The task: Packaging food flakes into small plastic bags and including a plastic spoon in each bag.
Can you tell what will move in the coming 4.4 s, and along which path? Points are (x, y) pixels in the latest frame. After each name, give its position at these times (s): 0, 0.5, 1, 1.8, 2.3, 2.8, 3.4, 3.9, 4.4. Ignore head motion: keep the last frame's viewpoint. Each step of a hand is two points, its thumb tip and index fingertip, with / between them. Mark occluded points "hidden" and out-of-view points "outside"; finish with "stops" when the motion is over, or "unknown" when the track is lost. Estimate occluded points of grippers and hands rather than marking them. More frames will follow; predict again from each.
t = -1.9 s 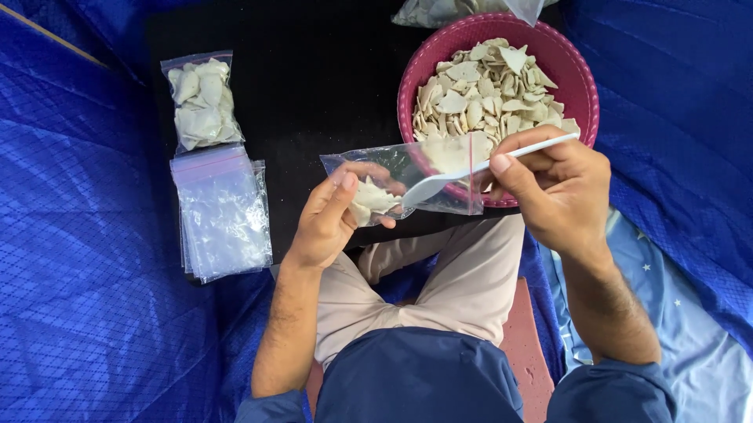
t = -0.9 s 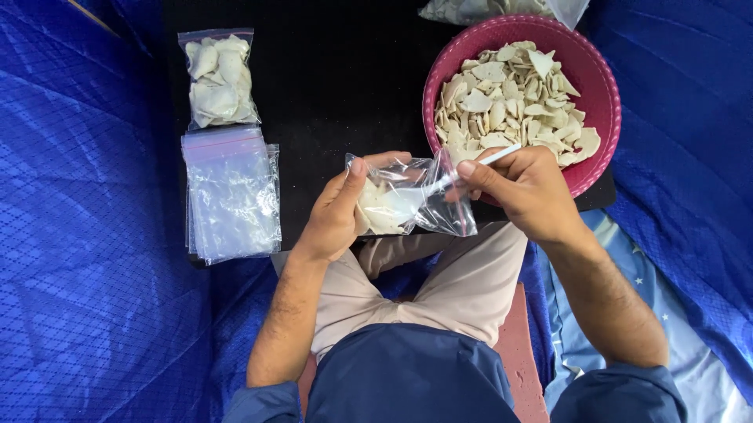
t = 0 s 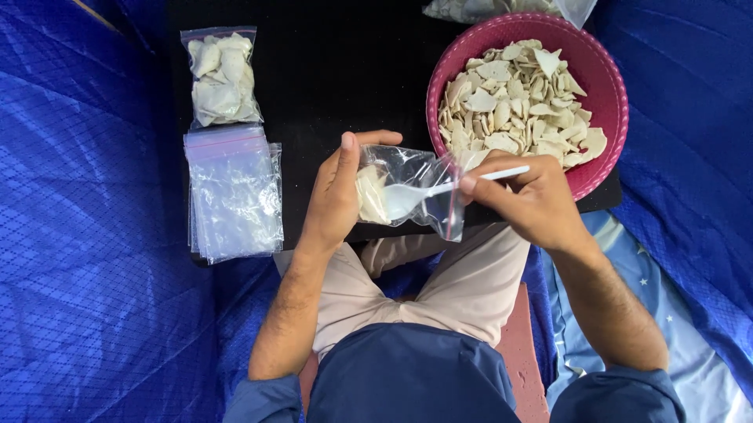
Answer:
white plastic spoon: (449, 187) (455, 164) (484, 145) (455, 113) (473, 113) (479, 91) (505, 78) (500, 84) (474, 119)
small clear zip bag with a few flakes: (407, 188) (409, 172) (418, 153) (419, 120) (407, 130) (409, 128) (420, 115) (425, 114) (424, 120)
left hand: (346, 138)/(398, 139) (333, 126)/(391, 118) (391, 176)/(399, 146) (419, 174)/(344, 96) (387, 160)/(380, 121) (393, 187)/(401, 129) (391, 165)/(394, 139) (383, 145)/(378, 113) (457, 188)/(385, 61)
right hand: (463, 187)/(460, 191) (468, 163)/(461, 176) (496, 150)/(498, 146) (468, 111)/(463, 116) (483, 118)/(486, 104) (483, 93)/(472, 85) (522, 66)/(495, 70) (516, 75)/(490, 82) (482, 113)/(472, 108)

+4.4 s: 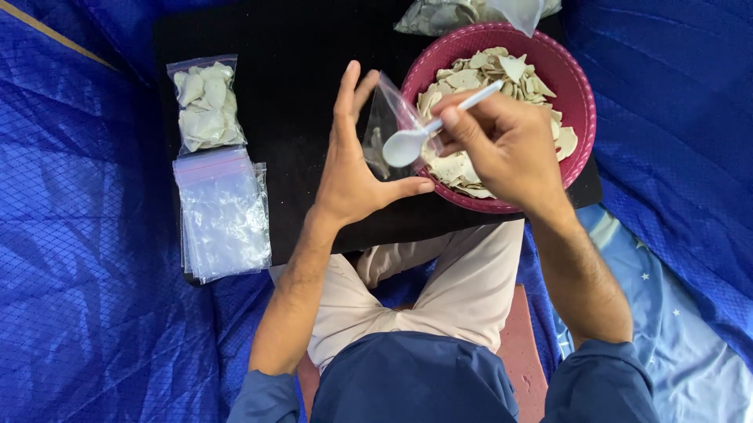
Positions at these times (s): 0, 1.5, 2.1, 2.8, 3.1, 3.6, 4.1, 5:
white plastic spoon: (440, 122) (552, 124) (511, 108) (520, 99) (512, 142) (420, 135) (460, 136) (535, 168)
small clear zip bag with a few flakes: (394, 127) (403, 134) (402, 140) (401, 140) (403, 139) (401, 149) (396, 149) (401, 144)
left hand: (435, 190)/(352, 75) (430, 181)/(409, 63) (436, 190)/(405, 71) (435, 187)/(401, 68) (431, 191)/(401, 75) (432, 197)/(406, 83) (424, 192)/(392, 77) (419, 190)/(394, 76)
right hand: (446, 117)/(438, 112) (561, 124)/(568, 118) (530, 108)/(530, 98) (545, 102)/(543, 91) (533, 150)/(533, 132) (422, 144)/(423, 131) (476, 163)/(477, 155) (544, 163)/(539, 168)

